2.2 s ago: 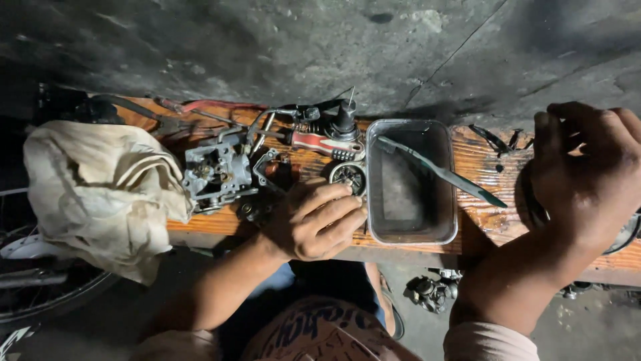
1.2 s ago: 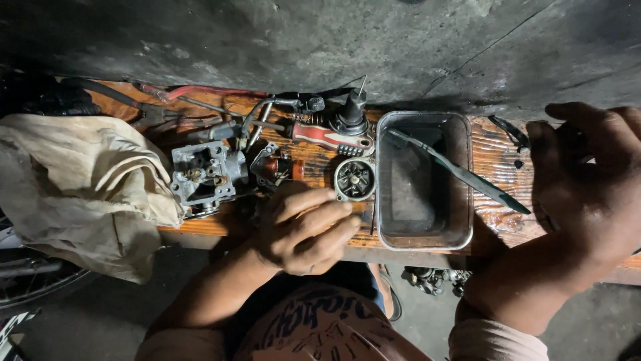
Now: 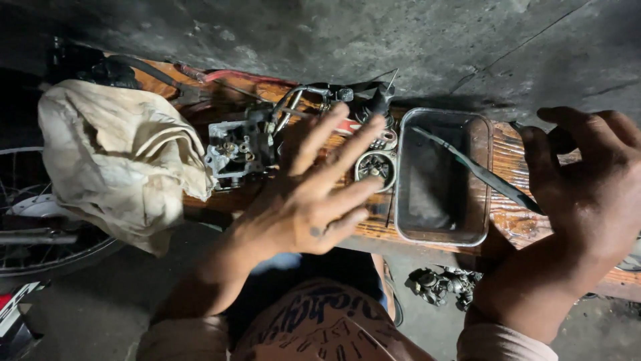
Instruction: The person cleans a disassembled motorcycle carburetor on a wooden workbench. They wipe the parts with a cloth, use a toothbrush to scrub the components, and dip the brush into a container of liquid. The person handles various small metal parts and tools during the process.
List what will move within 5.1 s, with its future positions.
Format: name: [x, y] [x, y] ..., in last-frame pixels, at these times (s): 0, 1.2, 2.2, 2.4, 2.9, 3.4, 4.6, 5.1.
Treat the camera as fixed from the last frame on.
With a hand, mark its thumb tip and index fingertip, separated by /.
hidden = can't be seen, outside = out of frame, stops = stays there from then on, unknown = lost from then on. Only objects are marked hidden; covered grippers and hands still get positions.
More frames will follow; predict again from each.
green and white toothbrush: [478, 169] [486, 166] [509, 139] [507, 141] [494, 155] [492, 153] [487, 161] [478, 156]
left hand: [373, 202]/[378, 186] [293, 208]/[306, 199] [290, 209]/[295, 195] [289, 209]/[295, 195] [290, 207]/[295, 191] [290, 206]/[294, 192] [285, 210]/[293, 194] [280, 208]/[290, 195]
right hand: [533, 131]/[543, 109] [491, 173]/[487, 157] [523, 156]/[531, 138] [517, 157]/[530, 140] [506, 167]/[514, 152] [495, 156]/[498, 144] [491, 164]/[493, 152] [475, 166]/[487, 145]

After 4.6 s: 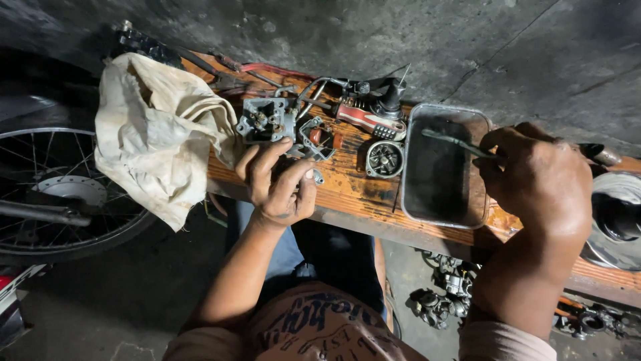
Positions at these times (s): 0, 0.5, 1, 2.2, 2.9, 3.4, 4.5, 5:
left hand: [304, 172]/[312, 160] [299, 171]/[309, 161] [299, 171]/[307, 158] [298, 170]/[306, 159] [289, 176]/[284, 167] [279, 174]/[272, 163] [344, 150]/[332, 119] [341, 154]/[343, 136]
right hand: [489, 158]/[490, 148] [474, 161]/[485, 143] [476, 161]/[488, 133] [476, 156]/[497, 123] [464, 152]/[496, 122] [460, 153]/[494, 117] [471, 150]/[494, 114] [460, 151]/[491, 116]

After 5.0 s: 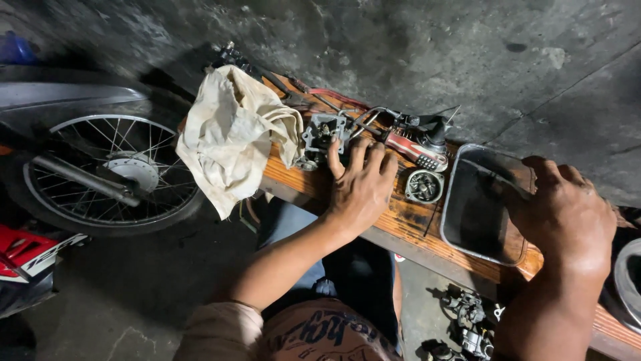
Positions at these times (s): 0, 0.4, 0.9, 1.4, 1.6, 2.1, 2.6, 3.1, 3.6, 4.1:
green and white toothbrush: [517, 188] [514, 187] [515, 188] [517, 187] [515, 187] [518, 190] [526, 196] [534, 202] [526, 196] [518, 195]
orange carburetor float: hidden hidden [412, 178] [389, 154] [385, 155] [420, 164] [478, 173] [494, 172] [481, 171] [440, 166]
left hand: [385, 173]/[389, 157] [397, 177]/[401, 168] [416, 187]/[419, 185] [396, 164]/[387, 155] [389, 172]/[381, 159] [422, 183]/[412, 163] [473, 182]/[475, 164] [473, 168]/[484, 158] [473, 180]/[477, 156] [438, 178]/[438, 152]
right hand: [496, 188]/[529, 161] [499, 188]/[529, 160] [500, 184]/[529, 155] [506, 180]/[525, 152] [506, 178]/[524, 153] [485, 174]/[498, 150] [480, 185]/[513, 150] [487, 180]/[520, 151] [476, 177]/[497, 152] [512, 205]/[510, 192]

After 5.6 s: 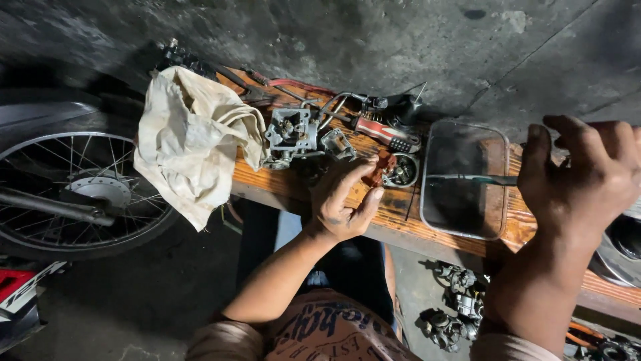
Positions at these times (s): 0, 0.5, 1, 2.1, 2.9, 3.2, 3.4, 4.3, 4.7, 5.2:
orange carburetor float: [379, 169] [376, 167] [371, 168] [345, 166] [340, 179] [334, 185] [327, 178] [276, 127] [281, 128] [290, 128]
left hand: [378, 190]/[370, 167] [373, 191]/[364, 166] [367, 193]/[357, 169] [340, 184]/[331, 149] [324, 182]/[335, 150] [318, 179]/[333, 152] [327, 209]/[320, 152] [282, 150]/[271, 103] [284, 147]/[280, 104] [286, 148]/[288, 113]
right hand: [545, 124]/[549, 120] [524, 126]/[535, 124] [514, 131]/[517, 131] [475, 144]/[490, 121] [380, 197]/[386, 150] [342, 202]/[341, 161] [335, 201]/[342, 158] [339, 174]/[339, 144] [350, 176]/[343, 146] [351, 175]/[345, 145]

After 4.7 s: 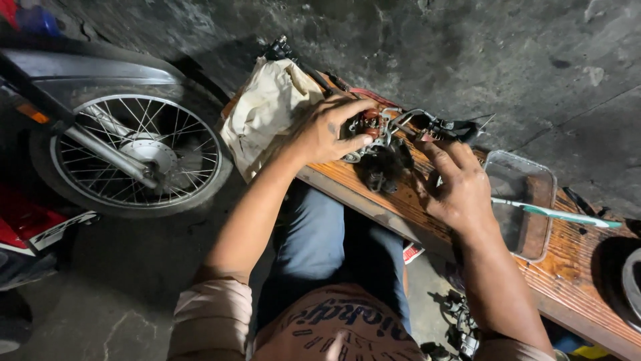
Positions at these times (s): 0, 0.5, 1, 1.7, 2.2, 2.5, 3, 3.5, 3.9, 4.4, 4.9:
right hand: [419, 176]/[424, 147] [420, 175]/[425, 147] [440, 159]/[450, 136] [478, 172]/[475, 154] [532, 180]/[532, 169] [524, 186]/[519, 193] [505, 182]/[498, 168] [488, 187]/[505, 171] [498, 182]/[505, 166] [513, 181]/[520, 177] [514, 186]/[505, 158]

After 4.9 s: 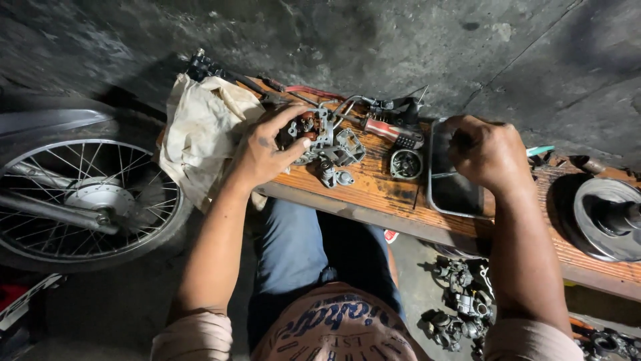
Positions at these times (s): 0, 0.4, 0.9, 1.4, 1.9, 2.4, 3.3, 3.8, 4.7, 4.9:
stained off-white cloth: [205, 133] [205, 133] [205, 133] [205, 133] [205, 133] [205, 133] [205, 135] [195, 138] [197, 143] [201, 149]
tiny metal pin: hidden [450, 131] [459, 131] [347, 145] [347, 125] [340, 133] [218, 159] [225, 157] [287, 123] [340, 94]
left hand: [306, 141]/[307, 107] [308, 140]/[304, 107] [306, 138]/[304, 108] [300, 142]/[306, 110] [310, 136]/[309, 107] [262, 159]/[261, 127] [221, 158]/[211, 145] [220, 155]/[223, 148] [228, 162]/[214, 127] [227, 129]/[215, 100]
right hand: [460, 152]/[446, 127] [460, 135]/[455, 128] [468, 130]/[473, 127] [346, 141]/[354, 138] [352, 129]/[357, 127] [340, 139]/[342, 137] [219, 158]/[223, 167] [225, 156]/[224, 150] [295, 123]/[292, 123] [347, 93]/[343, 96]

